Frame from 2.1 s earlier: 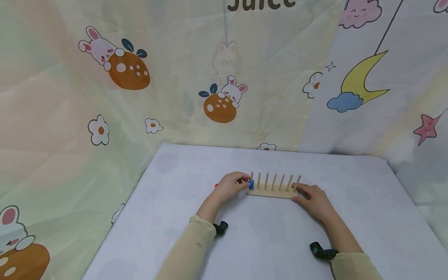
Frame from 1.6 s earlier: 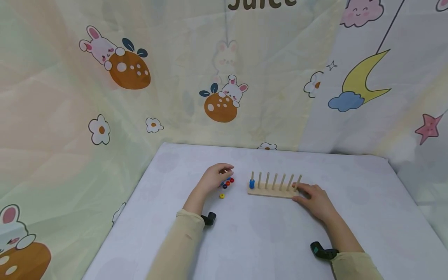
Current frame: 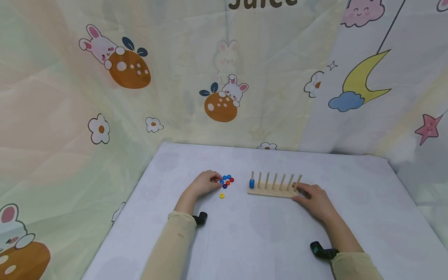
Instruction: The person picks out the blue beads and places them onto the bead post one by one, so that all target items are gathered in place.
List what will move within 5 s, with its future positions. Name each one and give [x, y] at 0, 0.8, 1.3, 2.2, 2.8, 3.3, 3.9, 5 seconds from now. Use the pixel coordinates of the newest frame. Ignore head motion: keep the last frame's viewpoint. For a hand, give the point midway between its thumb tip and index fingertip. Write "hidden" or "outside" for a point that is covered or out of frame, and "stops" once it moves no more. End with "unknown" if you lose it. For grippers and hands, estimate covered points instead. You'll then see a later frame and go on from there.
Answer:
blue bead: [222, 181] [223, 178] [230, 170] [252, 169] [253, 173] [252, 177] stops
left hand: [223, 184] [224, 180] [234, 173] [254, 171] [255, 175] [255, 179] [242, 172] [227, 178]

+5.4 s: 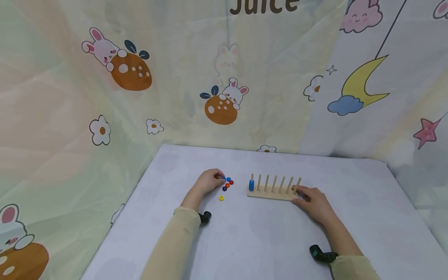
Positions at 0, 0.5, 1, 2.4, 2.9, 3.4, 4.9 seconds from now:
blue bead: [225, 180] [224, 173] [235, 165] [253, 175] [252, 179] stops
left hand: [226, 180] [226, 173] [237, 167] [256, 177] [255, 181] [248, 176] [230, 180]

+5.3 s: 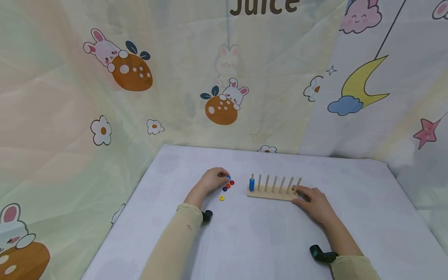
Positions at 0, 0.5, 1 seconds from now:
blue bead: [229, 178] [236, 169] [252, 170]
left hand: [231, 179] [239, 171] [254, 173]

